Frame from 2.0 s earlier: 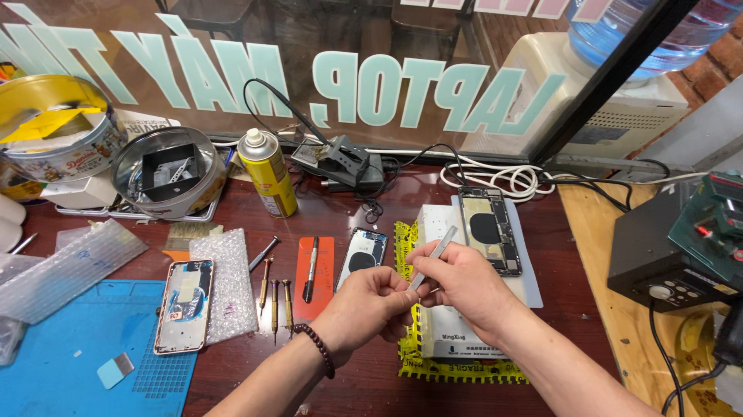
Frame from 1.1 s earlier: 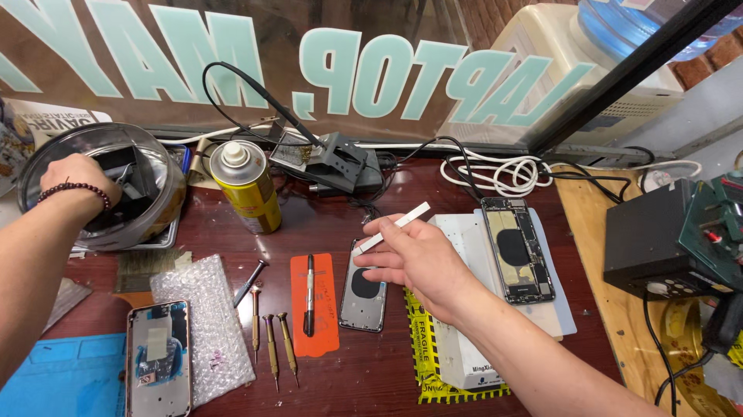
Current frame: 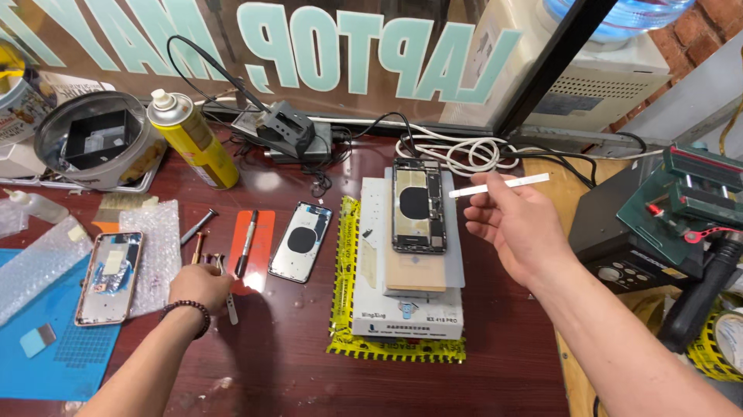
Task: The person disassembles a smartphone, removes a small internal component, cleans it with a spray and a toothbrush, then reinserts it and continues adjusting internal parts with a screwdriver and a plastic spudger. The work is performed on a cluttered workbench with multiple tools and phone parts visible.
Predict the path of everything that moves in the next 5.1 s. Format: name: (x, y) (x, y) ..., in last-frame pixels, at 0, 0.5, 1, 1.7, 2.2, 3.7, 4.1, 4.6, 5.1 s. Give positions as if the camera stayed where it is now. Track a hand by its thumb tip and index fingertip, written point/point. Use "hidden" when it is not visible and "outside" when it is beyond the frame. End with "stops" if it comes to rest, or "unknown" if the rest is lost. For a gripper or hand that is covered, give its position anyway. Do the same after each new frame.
flat metal pry tool: (499, 185) (490, 210) (459, 207) (439, 206) (435, 203) (464, 192) (463, 193) (453, 185) (453, 192)
silver perforated tweezers: (229, 299) (240, 319) (253, 290) stops
left hand: (230, 279)/(224, 282) (246, 272)/(225, 269) (414, 256)/(404, 230) (405, 259)/(397, 241) (405, 262)/(398, 241) (427, 236)/(420, 227) (425, 221)/(420, 230) (425, 221)/(424, 232) (422, 223)/(424, 236)
right hand: (495, 177)/(477, 184) (480, 204)/(462, 207) (454, 207)/(449, 213) (428, 209)/(444, 225) (425, 207)/(431, 218) (453, 193)/(447, 200) (452, 195)/(449, 201) (443, 190)/(442, 200) (444, 191)/(445, 205)

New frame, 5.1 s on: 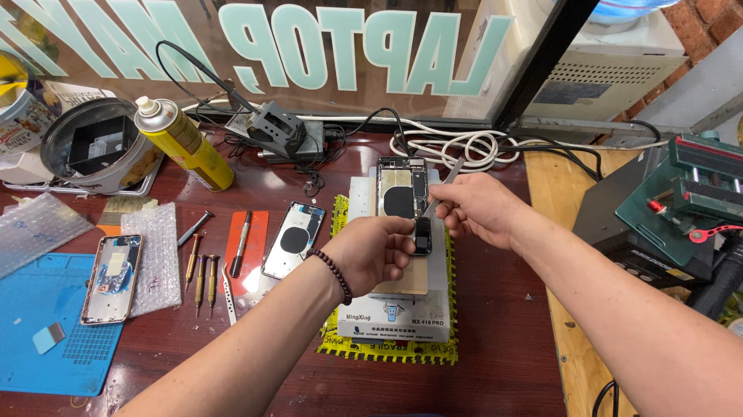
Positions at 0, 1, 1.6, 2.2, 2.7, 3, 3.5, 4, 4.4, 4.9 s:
flat metal pry tool: (443, 189) (543, 249) (532, 253) (509, 190) (450, 161) (410, 164) (406, 171) (424, 171) (413, 172) (411, 195)
small black and silver phone speaker module: (423, 229) (519, 263) (521, 264) (469, 205) (375, 211) (311, 215) (306, 206) (320, 207) (331, 216) (321, 213)
left hand: (409, 222)/(411, 236) (400, 218)/(405, 219) (387, 231)/(394, 235) (427, 188)/(446, 191) (353, 203)/(376, 195) (311, 219)/(346, 196) (317, 211)/(342, 203) (325, 212)/(341, 215) (334, 223)/(350, 215) (319, 211)/(344, 189)
right hand: (433, 188)/(435, 203) (534, 260)/(529, 257) (526, 273)/(531, 261) (478, 219)/(480, 197) (439, 185)/(418, 182) (390, 190)/(391, 184) (377, 206)/(380, 177) (398, 205)/(397, 180) (382, 207)/(384, 186) (380, 233)/(381, 207)

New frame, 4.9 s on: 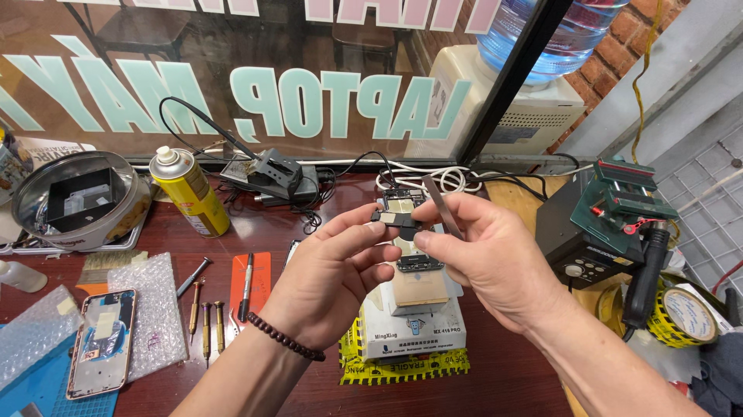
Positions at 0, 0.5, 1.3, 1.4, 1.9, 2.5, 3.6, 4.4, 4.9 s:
flat metal pry tool: (442, 208) (435, 217) (431, 228) (417, 232) (495, 257) (501, 280) (503, 274) (485, 251) (474, 238)
small black and silver phone speaker module: (397, 220) (400, 224) (401, 231) (383, 233) (260, 274) (194, 315) (263, 292) (271, 285) (271, 285)
left hand: (372, 227)/(383, 210) (396, 240)/(394, 209) (403, 246)/(401, 218) (384, 241)/(383, 221) (269, 266)/(270, 258) (194, 305)/(189, 300) (256, 284)/(252, 276) (399, 278)/(392, 263) (403, 273)/(400, 257)
right hand: (423, 239)/(418, 220) (424, 243)/(414, 228) (417, 248)/(408, 232) (401, 254)/(392, 241) (504, 249)/(501, 248) (507, 270)/(507, 268) (501, 273)/(495, 263) (442, 264)/(437, 255) (462, 219)/(442, 229)

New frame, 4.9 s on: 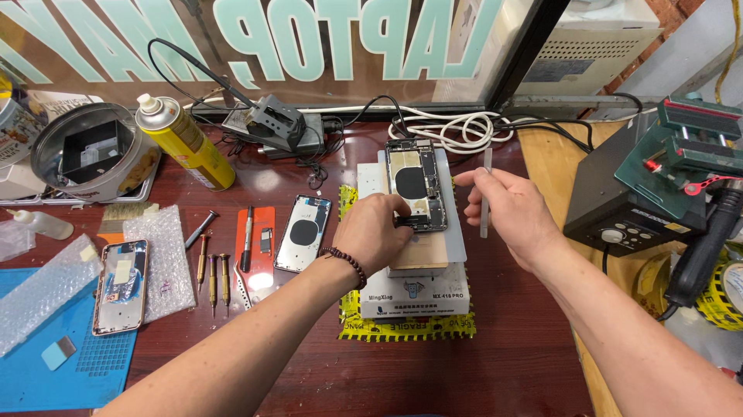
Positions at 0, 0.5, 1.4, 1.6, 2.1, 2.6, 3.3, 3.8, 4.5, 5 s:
flat metal pry tool: (485, 193) (410, 197) (457, 285) (452, 296) (452, 293) (445, 283) (445, 283) (445, 283) hidden hidden
small black and silver phone speaker module: (266, 241) (266, 241) (269, 242) (274, 242) (291, 245) (315, 248) (269, 223) (115, 213) outside outside
left hand: (407, 232)/(406, 214) (405, 238)/(401, 227) (270, 238)/(252, 239) (270, 235)/(256, 233) (265, 231)/(259, 231) (317, 243)/(306, 243) (291, 231)/(278, 237) (137, 225)/(136, 221) outside outside
right hand: (479, 171)/(456, 183) (401, 192)/(397, 204) (469, 269)/(469, 274) (458, 273)/(463, 272) (466, 271)/(462, 273) (434, 176)/(429, 169) (282, 228)/(281, 218) (125, 211)/(136, 203) outside outside

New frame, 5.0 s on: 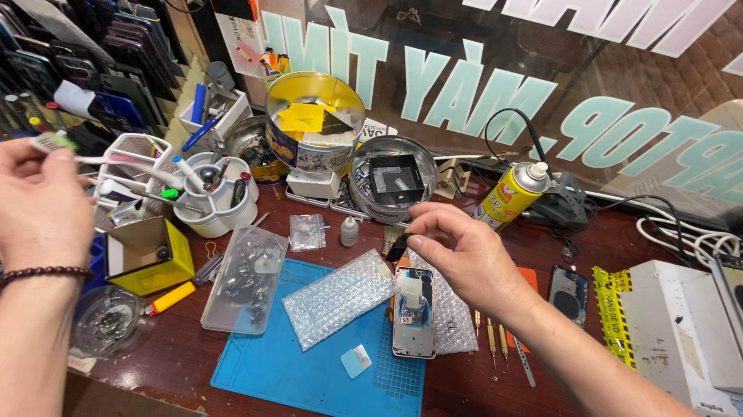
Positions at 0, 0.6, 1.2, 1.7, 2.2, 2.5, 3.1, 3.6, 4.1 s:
small black and silver phone speaker module: (398, 247) (444, 251) (445, 249) (430, 257) (426, 259) (417, 235) (444, 188) (363, 160) (377, 160)
white and pink toothbrush: (99, 160) (460, 222) (535, 168) (525, 163) (529, 165) (549, 162) (537, 169) (522, 170) (454, 131)
left hand: (63, 147)/(56, 140) (445, 268)/(444, 260) (452, 235)/(454, 249) (436, 245)/(438, 257) (431, 242)/(433, 252) (423, 222)/(427, 231) (447, 199)/(449, 195) (369, 170)/(372, 169) (381, 170)/(378, 159)
right hand: (411, 244)/(409, 235) (452, 251)/(448, 248) (518, 193)/(524, 163) (498, 192)/(527, 165) (495, 188)/(523, 166) (556, 173)/(540, 179) (538, 181)/(541, 150) (547, 197)/(530, 156) (466, 162)/(454, 110)

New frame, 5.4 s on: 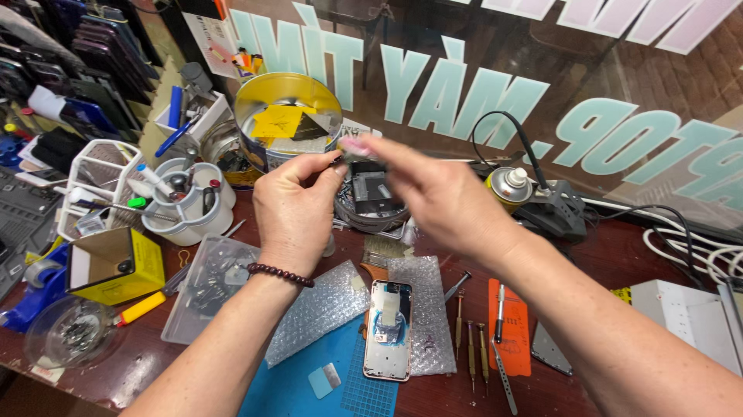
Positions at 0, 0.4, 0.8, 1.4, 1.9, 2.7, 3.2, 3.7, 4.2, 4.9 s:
small black and silver phone speaker module: (341, 156) (352, 165) (364, 174) (376, 174) (388, 178) (383, 185) (382, 184) (383, 191) (373, 191) (392, 181)
white and pink toothbrush: (362, 151) (358, 173) (562, 139) (515, 181) (515, 181) (409, 173) (411, 166) (432, 164) (523, 176) (516, 178)
left hand: (340, 166)/(340, 157) (355, 182)/(352, 173) (369, 183)/(369, 169) (383, 183)/(383, 165) (382, 188)/(384, 169) (384, 194)/(381, 180) (380, 192)/(377, 179) (381, 197)/(378, 183) (381, 202)/(376, 195) (393, 191)/(392, 174)
right hand: (390, 168)/(363, 120) (406, 192)/(381, 145) (558, 153)/(548, 131) (526, 201)/(524, 170) (526, 205)/(525, 171) (425, 203)/(404, 142) (428, 204)/(405, 147) (454, 200)/(433, 154) (530, 192)/(531, 166) (529, 196)/(522, 174)

